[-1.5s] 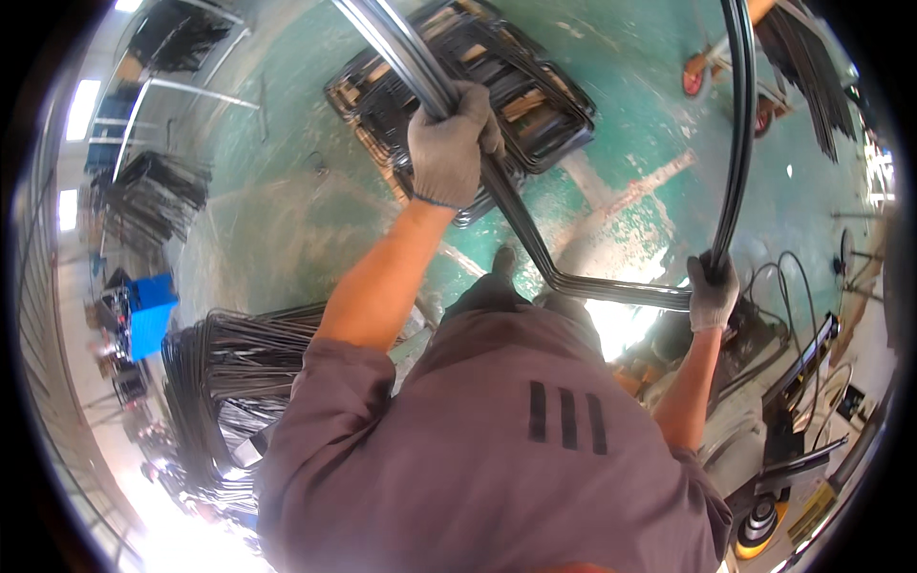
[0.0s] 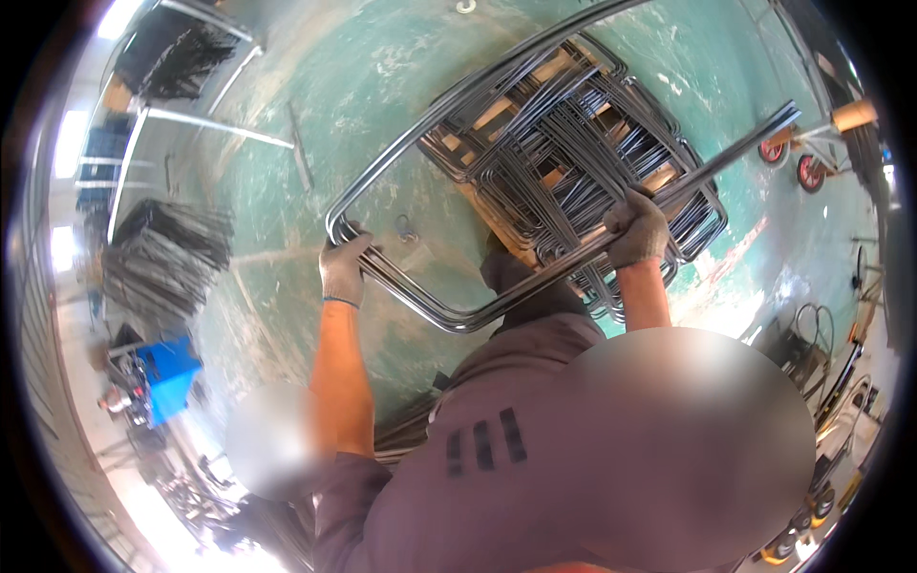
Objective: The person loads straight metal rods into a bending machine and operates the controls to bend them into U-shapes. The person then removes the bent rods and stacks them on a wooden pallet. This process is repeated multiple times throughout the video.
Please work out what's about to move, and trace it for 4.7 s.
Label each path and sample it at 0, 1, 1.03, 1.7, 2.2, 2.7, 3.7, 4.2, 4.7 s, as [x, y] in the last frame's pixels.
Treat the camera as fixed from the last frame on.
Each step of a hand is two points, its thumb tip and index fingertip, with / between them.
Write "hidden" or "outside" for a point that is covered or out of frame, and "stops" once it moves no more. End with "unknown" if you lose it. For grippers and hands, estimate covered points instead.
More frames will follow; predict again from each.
bundle of U-shaped metal rods: [401, 286] [406, 85] [411, 81] [449, 90] hidden hidden hidden hidden hidden
left hand: [364, 238]/[359, 228] [440, 62]/[441, 59] [442, 61]/[443, 58] [448, 89]/[449, 82] [459, 171]/[461, 172] [474, 143]/[478, 137] [530, 275]/[543, 273] [537, 319]/[547, 311] [530, 334]/[542, 324]
right hand: [630, 193]/[630, 189] [505, 186]/[499, 185] [505, 184]/[500, 184] [493, 169]/[490, 169] [499, 237]/[503, 253] outside outside outside outside

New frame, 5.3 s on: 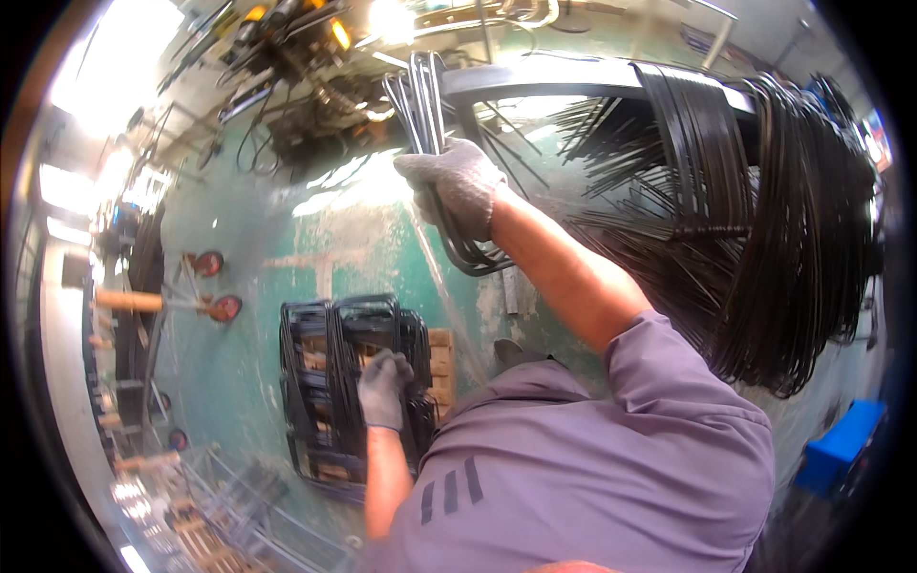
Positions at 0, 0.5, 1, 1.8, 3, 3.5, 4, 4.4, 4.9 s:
bundle of U-shaped metal rods: [437, 172] [330, 400] [392, 448] outside [387, 529] [389, 513] hidden hidden hidden
left hand: [389, 361]/[390, 353] [321, 362]/[332, 354] [338, 435]/[345, 435] [287, 563]/[283, 553] [397, 524]/[394, 523] [421, 502]/[416, 498] [423, 496]/[422, 499] [436, 431]/[433, 426] [449, 387]/[444, 378]
right hand: [404, 161]/[418, 176] [339, 413]/[351, 381] [465, 431]/[476, 431] [375, 443]/[382, 451] [405, 441]/[413, 444] [419, 449]/[430, 448] [494, 367]/[504, 350] [662, 156]/[687, 118] [642, 149]/[653, 112]

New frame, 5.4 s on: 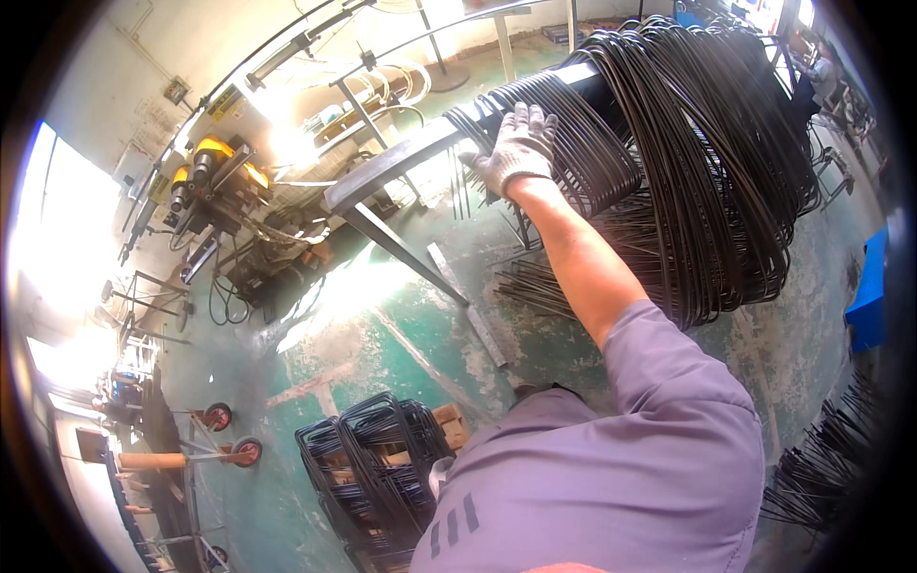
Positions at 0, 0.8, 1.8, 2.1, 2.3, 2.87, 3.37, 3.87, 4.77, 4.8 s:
bundle of U-shaped metal rods: [513, 155] [508, 173] [508, 171] [488, 172] [452, 178] [309, 324] [361, 526] outside outside outside
left hand: [455, 460]/[448, 456] [454, 455]/[447, 452] [455, 449]/[446, 443] [453, 452]/[445, 448] [449, 448]/[443, 443] [340, 449]/[355, 426] [305, 518]/[317, 500] outside unknown
right hand: [470, 152]/[515, 107] [521, 136]/[542, 110] [496, 141]/[511, 127] [491, 139]/[465, 153] [447, 152]/[424, 163] [258, 322]/[265, 326] [345, 542]/[317, 514] outside outside outside

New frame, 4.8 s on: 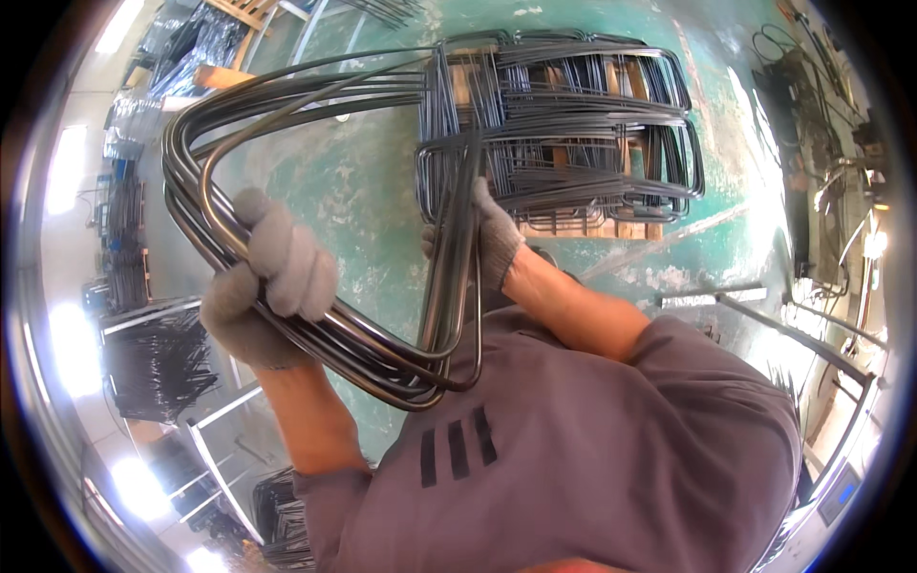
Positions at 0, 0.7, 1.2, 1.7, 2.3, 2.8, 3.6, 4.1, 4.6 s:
bundle of U-shaped metal rods: [287, 315] [168, 244] [174, 144] [220, 61] [281, 46] [304, 66] [295, 61] [287, 54] [291, 68]
left hand: [233, 281]/[257, 175] [165, 245]/[161, 225] [166, 145]/[171, 132] [213, 55]/[218, 47] [286, 29]/[301, 31] [314, 53]/[321, 72] [319, 66]/[322, 78] [304, 54]/[315, 66] [322, 86]/[323, 88]
right hand: [480, 183]/[441, 216] [303, 167]/[302, 173] [301, 111]/[304, 113] [344, 60]/[341, 64] [384, 68]/[387, 72] [385, 70]/[399, 74] [349, 63]/[375, 59] [354, 75]/[379, 73] [357, 69]/[382, 66]

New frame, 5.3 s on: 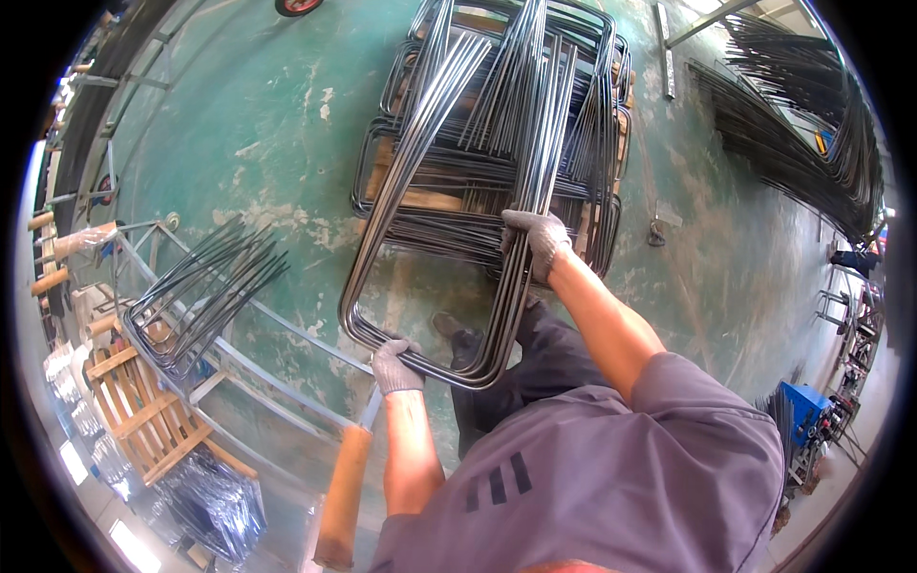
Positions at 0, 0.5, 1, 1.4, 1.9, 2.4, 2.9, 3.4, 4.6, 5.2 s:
bundle of U-shaped metal rods: [415, 361] [423, 283] [438, 265] [433, 261] [444, 258] [444, 258] [444, 258] [444, 258] hidden hidden
left hand: [403, 344]/[393, 333] [417, 286]/[404, 275] [430, 272]/[426, 265] [425, 270]/[430, 267] [481, 331]/[472, 311] [535, 370]/[533, 365] [641, 292]/[636, 287] [739, 239]/[732, 234] [724, 95]/[714, 93] [776, 41]/[769, 41]
right hand: [508, 213]/[508, 220] [488, 176]/[493, 174] [486, 189]/[497, 186] [532, 286]/[543, 282] [574, 460]/[580, 458] [681, 374]/[681, 370] [711, 379]/[707, 377] [767, 303]/[765, 304] unknown

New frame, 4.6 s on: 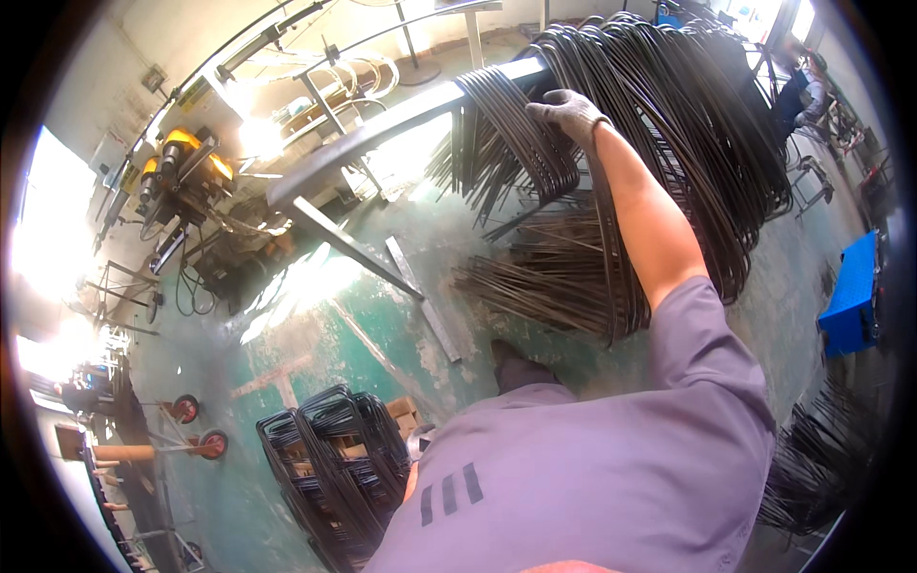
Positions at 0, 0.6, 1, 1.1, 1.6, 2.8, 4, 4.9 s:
bundle of U-shaped metal rods: [524, 132] [461, 162] [430, 174] [432, 173] stops
left hand: [435, 425]/[431, 423] [404, 304]/[406, 303] [425, 160]/[430, 161] [431, 169]/[431, 161] [431, 179]/[425, 174] [436, 177]/[434, 169] stops
right hand: [532, 111]/[546, 106] [447, 140]/[443, 135] [415, 157]/[414, 151] [417, 151]/[414, 146] [428, 151]/[431, 150] stops

